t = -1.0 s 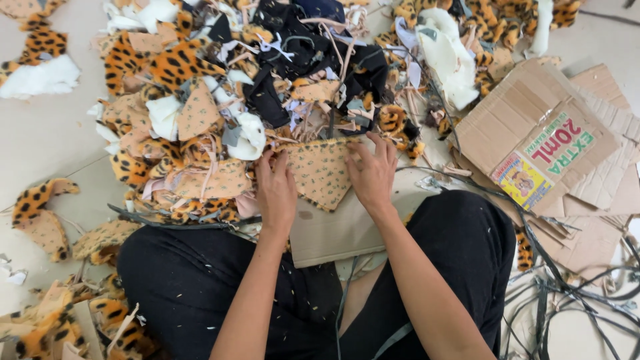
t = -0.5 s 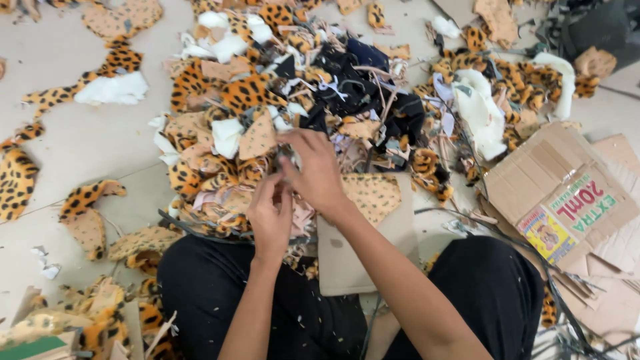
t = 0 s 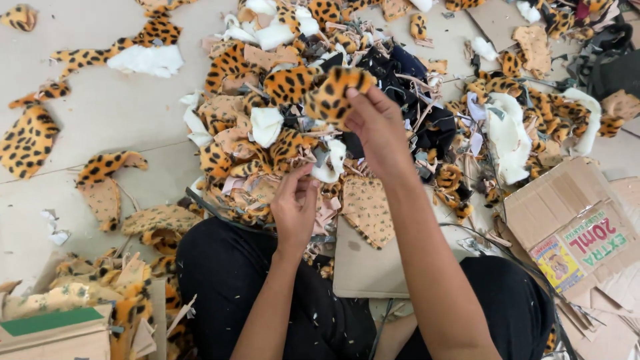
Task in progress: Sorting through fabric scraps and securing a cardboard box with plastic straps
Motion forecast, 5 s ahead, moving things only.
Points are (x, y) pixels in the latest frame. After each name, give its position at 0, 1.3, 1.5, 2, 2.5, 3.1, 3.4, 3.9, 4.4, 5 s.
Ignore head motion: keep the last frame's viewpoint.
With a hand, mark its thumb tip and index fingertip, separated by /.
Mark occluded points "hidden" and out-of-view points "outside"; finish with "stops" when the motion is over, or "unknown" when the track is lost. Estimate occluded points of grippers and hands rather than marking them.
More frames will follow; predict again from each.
small leopard-print scrap with tan backing: (337, 95) (357, 253) (349, 257) (353, 261) (354, 250) (358, 249) (358, 248) (361, 250) (363, 256) (363, 256)
long leopard-print scrap with tan backing: (290, 189) (290, 189) (290, 189) (290, 189) (290, 189) (290, 189) (290, 189) (290, 189) (283, 194) (334, 222)
thin pink fabric strip: (283, 183) (283, 183) (283, 183) (283, 183) (283, 183) (283, 183) (283, 183) (283, 183) (283, 183) (306, 190)
small gray fabric scrap: (320, 158) (294, 203) (287, 205) (289, 224) stops
left hand: (313, 181)/(311, 167) (318, 214)/(304, 211) (309, 209)/(286, 205) (351, 231)/(353, 208) (351, 233)/(349, 230) (348, 235)/(343, 225) (347, 234)/(342, 222) (354, 226)/(350, 222) (298, 220)/(291, 214) (322, 213)/(321, 200)
right hand: (349, 92)/(345, 79) (373, 275)/(359, 271) (376, 253)/(367, 241) (368, 247)/(369, 239) (369, 263)/(377, 238) (380, 265)/(382, 246) (388, 265)/(387, 252) (376, 246)/(378, 238) (306, 200)/(314, 189) (344, 221)/(338, 198)

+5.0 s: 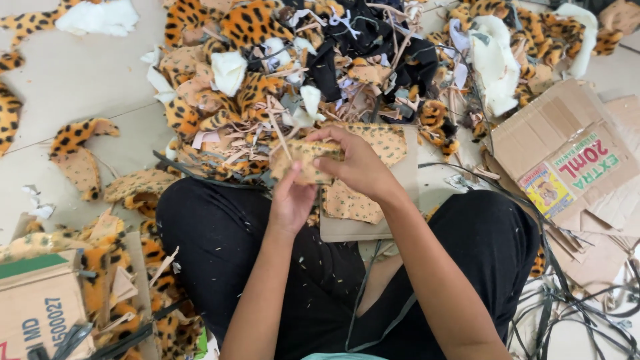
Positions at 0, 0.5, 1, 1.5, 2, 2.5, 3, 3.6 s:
long leopard-print scrap with tan backing: (305, 161) (364, 174) (404, 209) (446, 166) (451, 162) (436, 168) (374, 159) (374, 159)
orange black-spotted fur scrap: (249, 24) (249, 24) (249, 24) (249, 24) (249, 24) (249, 24) (249, 24) (285, 84)
thin pink fabric strip: (280, 137) (263, 136) (267, 136) (267, 136) (267, 136) (267, 136) hidden hidden
left hand: (298, 158)/(297, 146) (267, 158)/(265, 154) (401, 214)/(369, 183) (408, 189)/(403, 175) (407, 183)/(406, 178) (360, 166)/(355, 155) (275, 112)/(257, 85) (315, 127)/(238, 89)
right hand: (317, 161)/(310, 138) (374, 179)/(367, 167) (382, 204)/(380, 188) (423, 143)/(424, 131) (423, 142)/(427, 126) (418, 146)/(423, 133) (278, 60)/(268, 28) (306, 96)/(287, 76)

